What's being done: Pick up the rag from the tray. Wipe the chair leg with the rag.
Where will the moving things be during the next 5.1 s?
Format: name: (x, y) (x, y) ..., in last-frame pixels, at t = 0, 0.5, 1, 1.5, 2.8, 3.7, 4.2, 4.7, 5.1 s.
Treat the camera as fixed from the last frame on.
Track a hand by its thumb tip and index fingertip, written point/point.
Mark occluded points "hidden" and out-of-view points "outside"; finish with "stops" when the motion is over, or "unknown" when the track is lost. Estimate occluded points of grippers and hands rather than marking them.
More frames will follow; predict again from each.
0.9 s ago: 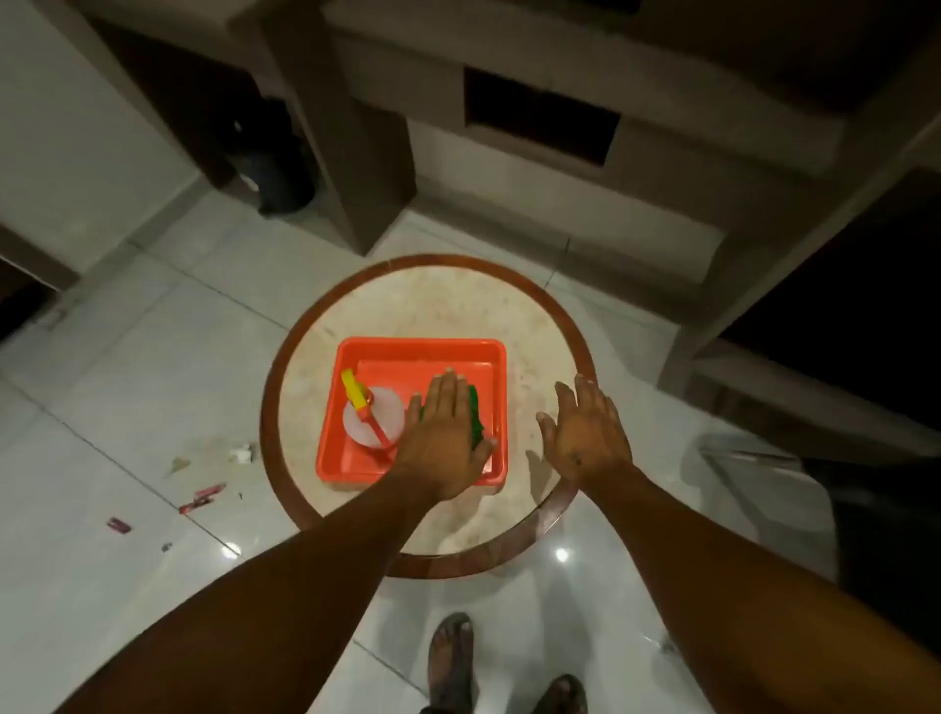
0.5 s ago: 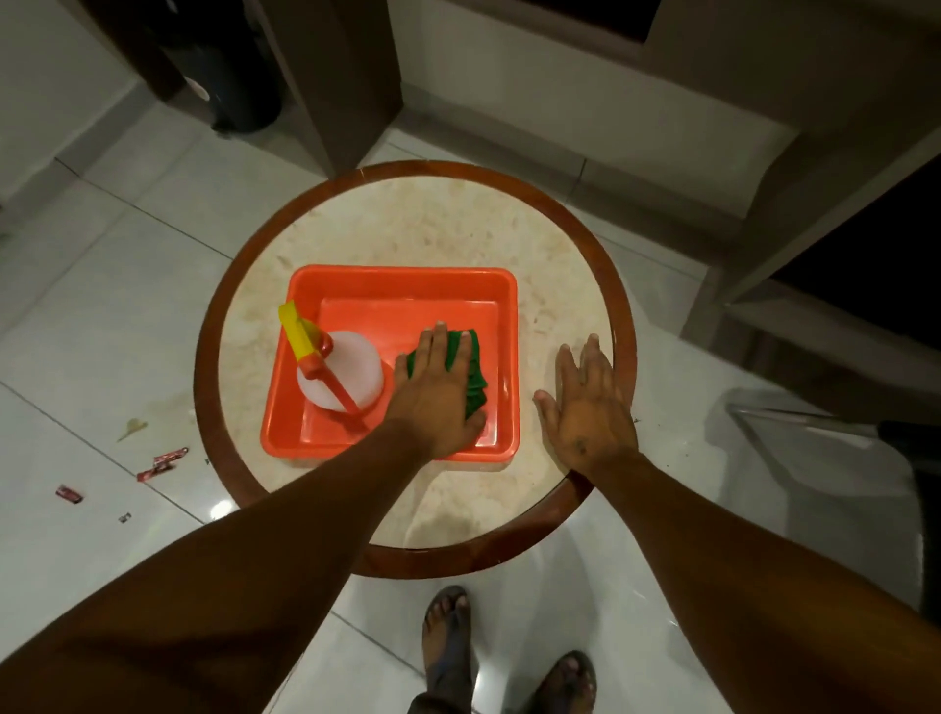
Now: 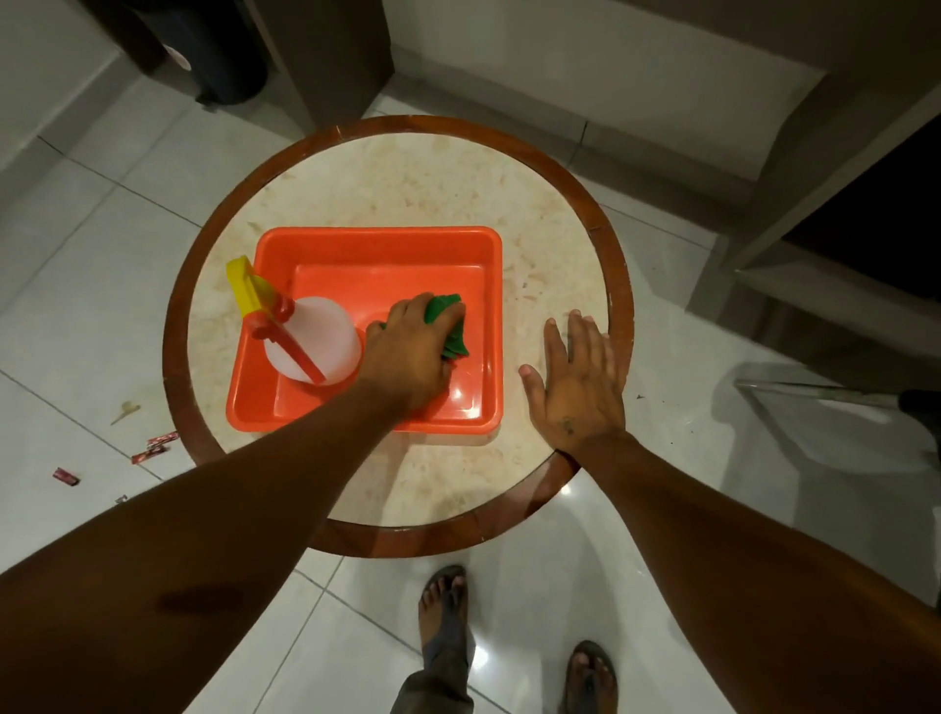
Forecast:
green rag: (444, 327) (807, 600) outside (769, 681) (818, 706) outside outside (802, 698) (799, 688)
left hand: (450, 361)/(456, 299) (651, 527)/(621, 440) outside/(779, 651) (749, 653)/(733, 635) (765, 637)/(775, 643) (834, 689)/(799, 662) (855, 691)/(832, 668) (785, 650)/(772, 641) (793, 640)/(768, 634)
right hand: (524, 367)/(554, 325) (751, 536)/(757, 467) (918, 663)/(921, 598) (935, 668)/(925, 604) (936, 672)/(921, 609) stops

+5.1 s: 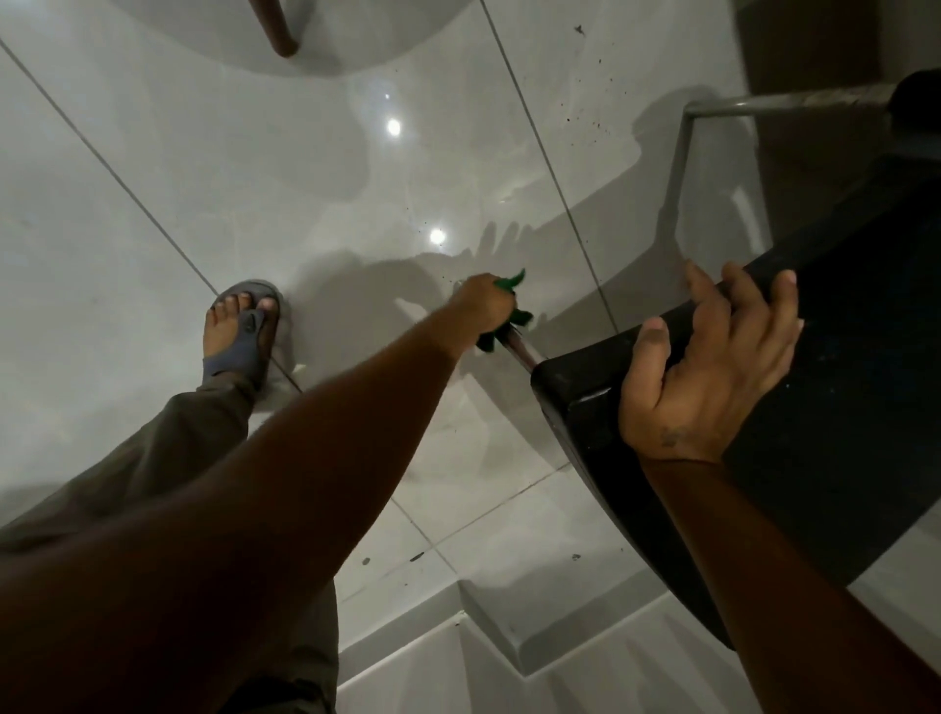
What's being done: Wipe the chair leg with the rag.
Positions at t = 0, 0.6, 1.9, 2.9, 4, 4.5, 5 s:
green rag: (503, 309) (523, 363) (765, 70) (815, 78) hidden (871, 92) (887, 76)
left hand: (533, 306)/(514, 301) (534, 347)/(536, 330) (794, 51)/(775, 46) (835, 44)/(839, 72) unknown
right hand: (656, 325)/(696, 272) (653, 324)/(689, 274) (882, 206)/(932, 144) (881, 210)/(927, 147) (897, 205)/(929, 145) (899, 199)/(927, 145) (891, 207)/(933, 147)

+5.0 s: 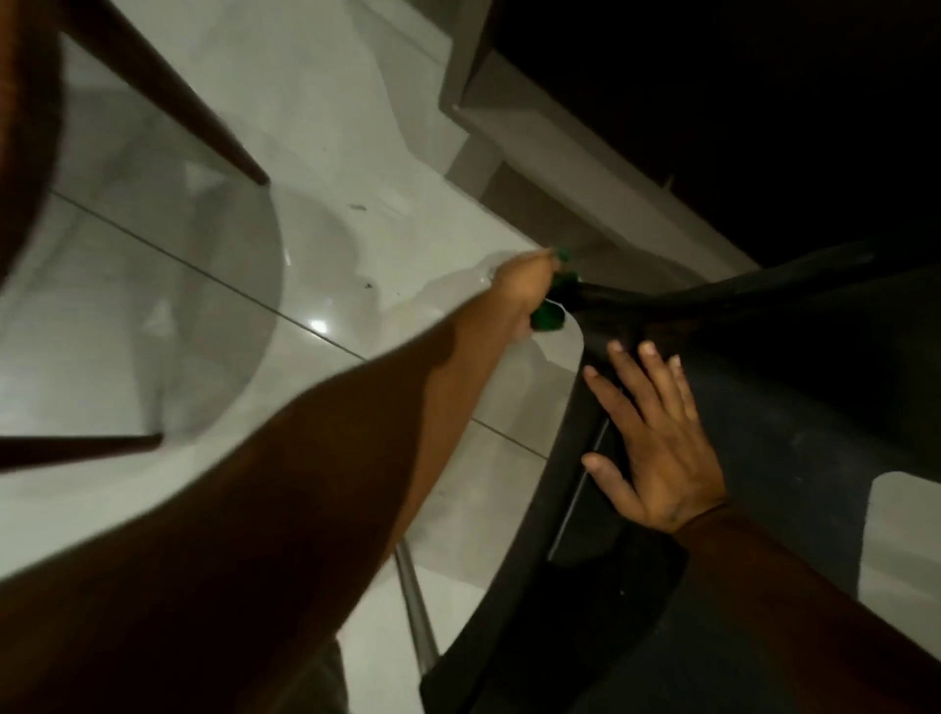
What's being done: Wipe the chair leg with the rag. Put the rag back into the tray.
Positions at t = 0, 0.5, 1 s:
green rag: (551, 293) (121, 128) outside
left hand: (564, 267)/(574, 275) (143, 141)/(126, 37) outside
right hand: (583, 439)/(594, 360) (230, 232)/(318, 128) outside

